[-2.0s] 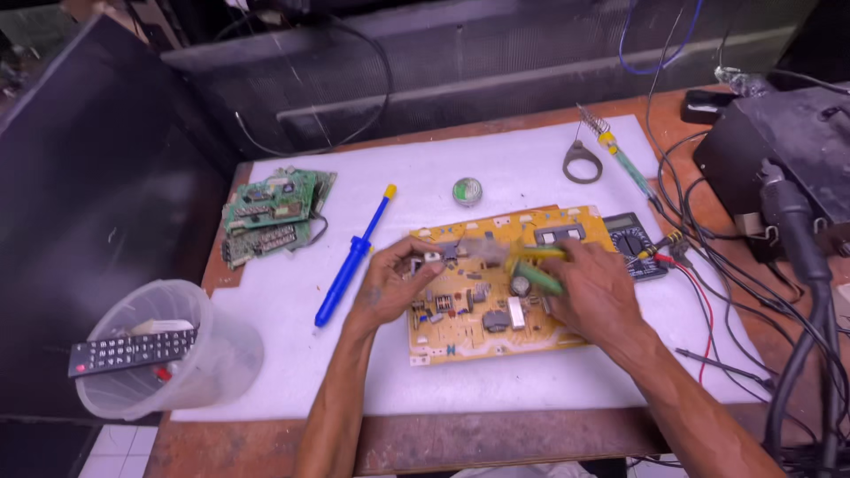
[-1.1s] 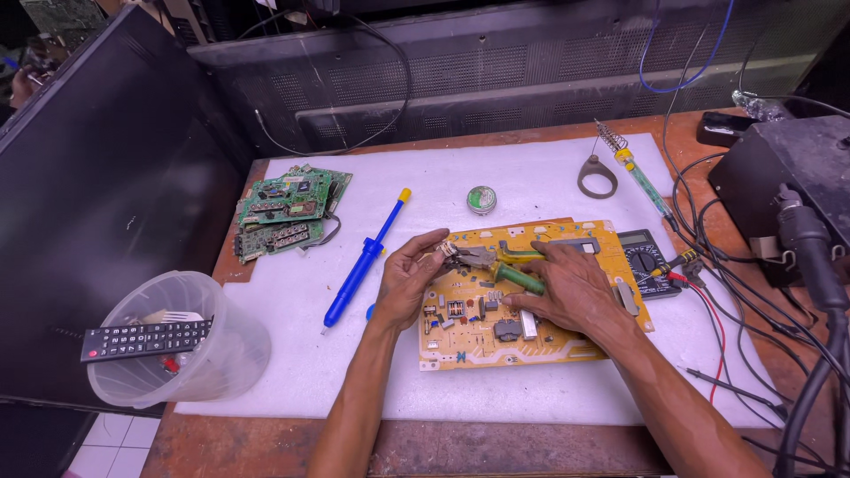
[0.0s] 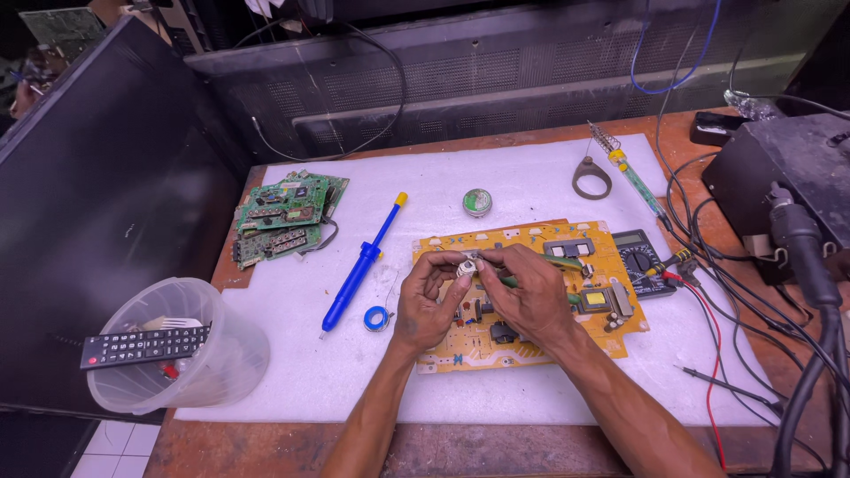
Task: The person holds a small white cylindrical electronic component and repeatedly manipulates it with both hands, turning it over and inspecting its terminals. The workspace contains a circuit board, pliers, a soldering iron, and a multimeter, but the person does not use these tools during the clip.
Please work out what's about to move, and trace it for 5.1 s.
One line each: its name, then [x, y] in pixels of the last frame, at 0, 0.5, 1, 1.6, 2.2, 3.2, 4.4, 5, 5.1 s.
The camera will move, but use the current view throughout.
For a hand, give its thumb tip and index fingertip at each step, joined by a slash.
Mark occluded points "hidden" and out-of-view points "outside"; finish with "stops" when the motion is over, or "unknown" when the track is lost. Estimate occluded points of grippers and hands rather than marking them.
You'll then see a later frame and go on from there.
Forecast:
left hand: [469, 279]/[462, 259] [459, 274]/[452, 260] [464, 275]/[443, 266] [472, 285]/[461, 270] [475, 278]/[466, 265] stops
right hand: [480, 263]/[479, 256] [481, 272]/[481, 265] [480, 283]/[481, 273] [484, 280]/[482, 266] [486, 273]/[482, 260] stops

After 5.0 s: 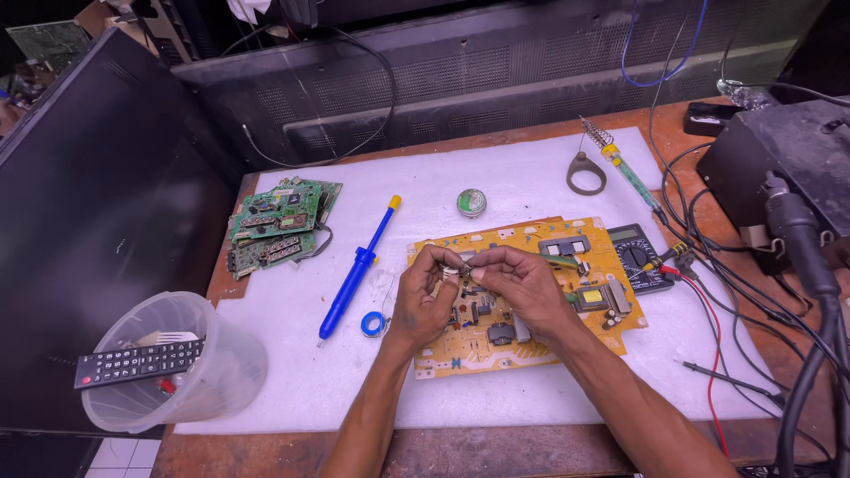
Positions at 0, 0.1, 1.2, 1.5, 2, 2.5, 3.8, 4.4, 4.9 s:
small white coil component: [453, 272] [454, 275] [417, 264] [428, 260] [444, 276] [446, 273] [424, 279] [433, 273] [433, 273]
left hand: [455, 276]/[458, 266] [458, 278]/[455, 264] [432, 257]/[420, 254] [441, 258]/[426, 248] [457, 276]/[441, 251] [454, 273]/[449, 254] [435, 275]/[426, 265] [442, 272]/[438, 258] [443, 272]/[438, 258]
right hand: [472, 274]/[470, 261] [475, 276]/[473, 263] [504, 273]/[498, 261] [497, 267]/[483, 261] [465, 274]/[459, 260] [471, 280]/[463, 265] [446, 260]/[435, 251] [458, 263]/[459, 266] [457, 270]/[459, 269]

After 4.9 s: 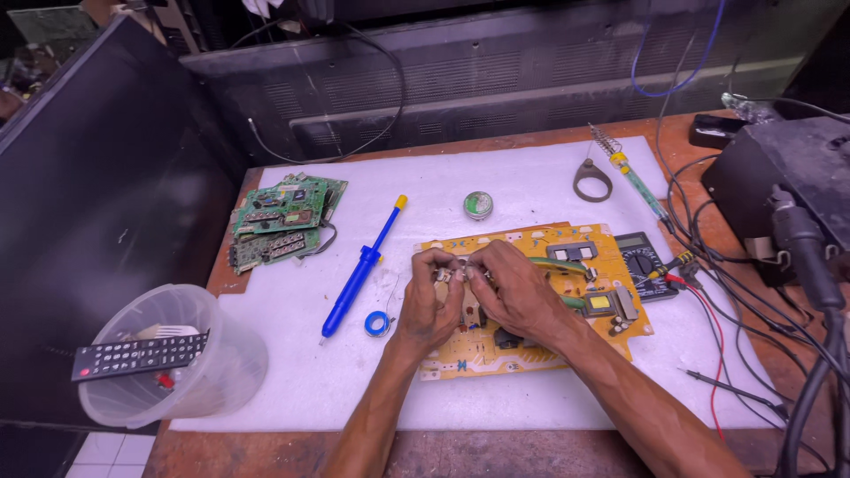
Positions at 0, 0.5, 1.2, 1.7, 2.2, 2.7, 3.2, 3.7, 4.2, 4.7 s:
small white coil component: [446, 275] [428, 274] [397, 252] [431, 248] [481, 219] [489, 220] [474, 230] [480, 227] [480, 221] [475, 215]
left hand: [457, 274]/[452, 259] [437, 267]/[431, 254] [388, 243]/[384, 240] [423, 237]/[421, 238] [475, 226]/[468, 207] [495, 230]/[488, 206] [479, 237]/[474, 222] [482, 233]/[478, 220] [478, 232]/[475, 217] [478, 224]/[473, 209]
right hand: [471, 272]/[473, 272] [480, 267]/[480, 261] [401, 252]/[390, 258] [448, 251]/[446, 227] [489, 225]/[478, 197] [497, 235]/[498, 215] [492, 230]/[476, 221] [486, 225]/[479, 220] [497, 219]/[484, 208] [496, 216]/[487, 213]

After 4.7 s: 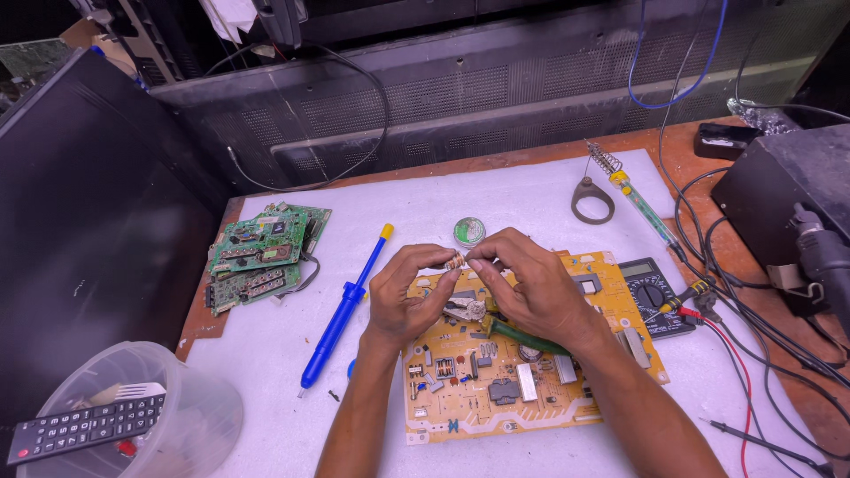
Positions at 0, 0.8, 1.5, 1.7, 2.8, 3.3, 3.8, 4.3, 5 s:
small white coil component: [454, 262] [454, 257] [456, 261] [454, 260] [455, 265] [453, 261] [458, 263] [458, 263] [477, 256]
left hand: [458, 271]/[451, 255] [454, 263]/[448, 252] [455, 267]/[452, 248] [454, 269]/[450, 250] [459, 272]/[452, 254] [451, 272]/[431, 238] [452, 272]/[446, 245] [445, 265]/[443, 260] [442, 258]/[441, 264]
right hand: [478, 262]/[468, 258] [478, 262]/[473, 262] [476, 265]/[471, 252] [475, 264]/[466, 250] [474, 269]/[473, 264] [465, 268]/[457, 245] [469, 269]/[452, 242] [468, 268]/[456, 247] [485, 262]/[475, 246]

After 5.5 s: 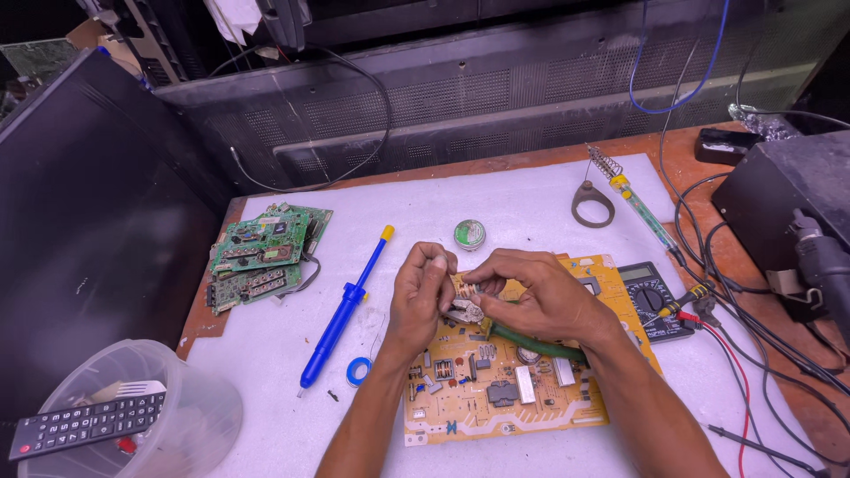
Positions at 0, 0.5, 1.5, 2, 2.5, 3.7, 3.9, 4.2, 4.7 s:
small white coil component: [467, 288] [474, 263] [460, 267] [494, 233] [465, 278] [485, 247] [475, 260] [463, 286] [483, 278]
left hand: [439, 256]/[448, 264] [435, 259]/[446, 242] [443, 256]/[451, 249] [426, 264]/[430, 261] [429, 278]/[448, 253] [389, 262]/[411, 232] [438, 277]/[455, 239] [445, 270]/[451, 274] [414, 256]/[421, 258]
right hand: [475, 298]/[466, 283] [486, 264]/[474, 244] [464, 273]/[450, 253] [508, 230]/[490, 236] [466, 292]/[460, 272] [488, 260]/[482, 236] [478, 275]/[478, 246] [469, 298]/[462, 275] [490, 287]/[478, 275]

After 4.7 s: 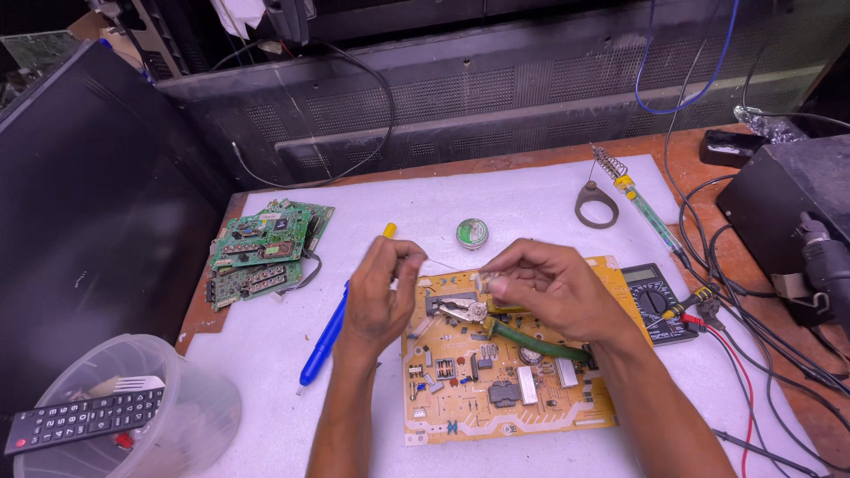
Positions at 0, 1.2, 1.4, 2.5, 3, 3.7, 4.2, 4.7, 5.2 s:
small white coil component: [487, 279] [552, 201] [557, 199] [588, 211] [632, 195] [630, 197] [576, 222] [609, 306] [480, 328]
left hand: [418, 256]/[424, 258] [387, 245]/[403, 265] [378, 244]/[394, 262] [398, 241]/[399, 230] [431, 255]/[393, 200] [408, 241]/[413, 231] [353, 271]/[363, 260] [459, 276]/[483, 256] [390, 244]/[383, 213]
right hand: [494, 288]/[483, 276] [554, 214]/[563, 195] [558, 207]/[567, 187] [589, 220]/[589, 198] [632, 202]/[636, 179] [631, 204]/[634, 182] [577, 232]/[570, 212] [618, 322]/[610, 290] [481, 331]/[461, 316]

